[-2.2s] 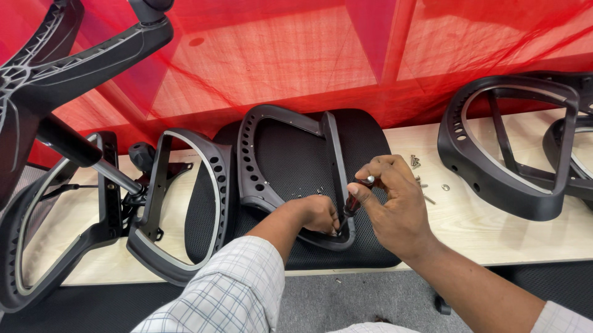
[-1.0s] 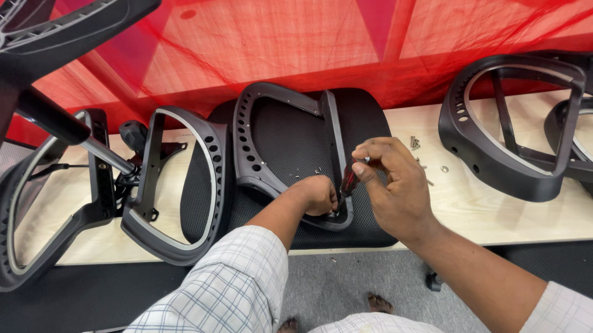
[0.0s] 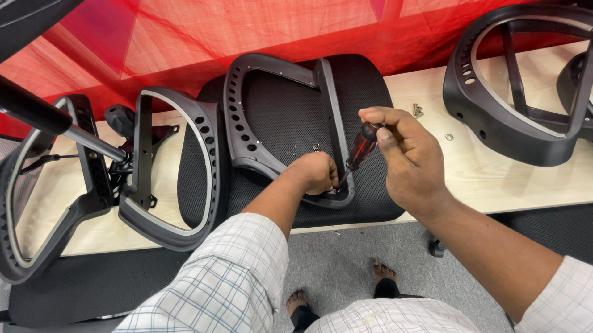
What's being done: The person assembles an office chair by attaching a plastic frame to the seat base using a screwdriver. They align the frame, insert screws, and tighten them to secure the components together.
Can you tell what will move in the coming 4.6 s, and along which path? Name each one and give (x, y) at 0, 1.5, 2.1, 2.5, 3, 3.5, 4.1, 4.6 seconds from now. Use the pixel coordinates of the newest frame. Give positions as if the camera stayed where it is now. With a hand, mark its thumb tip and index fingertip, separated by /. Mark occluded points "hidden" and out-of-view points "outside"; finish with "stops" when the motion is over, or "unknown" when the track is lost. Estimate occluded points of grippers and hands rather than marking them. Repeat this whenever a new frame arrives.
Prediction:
red and black screwdriver: (357, 155) (368, 198) (374, 206) (374, 206) (338, 151) (321, 141) (309, 143) (304, 143)
left hand: (329, 188)/(335, 188) (331, 193)/(329, 190) (324, 173)/(326, 162) (291, 148)/(293, 147) (286, 177)/(293, 177) stops
right hand: (376, 135)/(369, 120) (357, 145)/(345, 149) (345, 153)/(335, 158) (343, 152)/(337, 156) (348, 100)/(342, 104) (330, 103)/(338, 99) (308, 118)/(311, 102) (293, 126)/(313, 111)

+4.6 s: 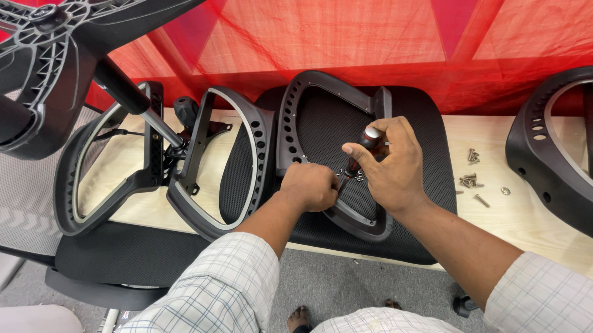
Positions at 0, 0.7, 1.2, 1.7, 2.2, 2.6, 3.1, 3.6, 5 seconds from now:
red and black screwdriver: (353, 166) (349, 164) (349, 165) (348, 169) (341, 174) (338, 171) (340, 174) (342, 170) (338, 175)
black plastic armrest frame: (335, 154) (335, 154) (335, 155) (335, 156) (335, 155) (331, 158) (326, 168) (321, 165) (331, 170)
left hand: (330, 194)/(333, 197) (341, 201)/(336, 197) (338, 202)/(334, 198) (334, 200)/(333, 200) (335, 195)/(328, 195) (326, 197)/(324, 198) (323, 199)/(322, 202) (320, 202)/(318, 204) (333, 209)/(336, 210)
right hand: (344, 148)/(367, 136) (345, 148)/(354, 121) (347, 153)/(356, 128) (343, 153)/(355, 133) (334, 162)/(337, 146) (341, 156)/(334, 140) (336, 162)/(336, 147) (341, 160)/(338, 149) (331, 163)/(348, 149)

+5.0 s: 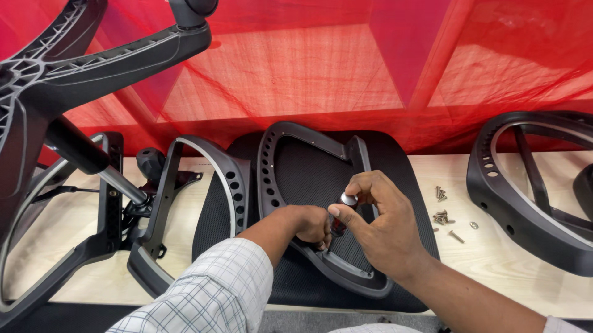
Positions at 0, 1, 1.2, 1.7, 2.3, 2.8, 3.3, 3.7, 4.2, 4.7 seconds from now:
right hand: (331, 209)/(349, 195) (343, 205)/(339, 194) (331, 207)/(339, 197) (343, 199)/(338, 191) (332, 209)/(340, 198) (328, 217)/(331, 202) (335, 205)/(340, 194) (333, 210)/(334, 197) (336, 202)/(333, 192) (341, 201)/(334, 187)

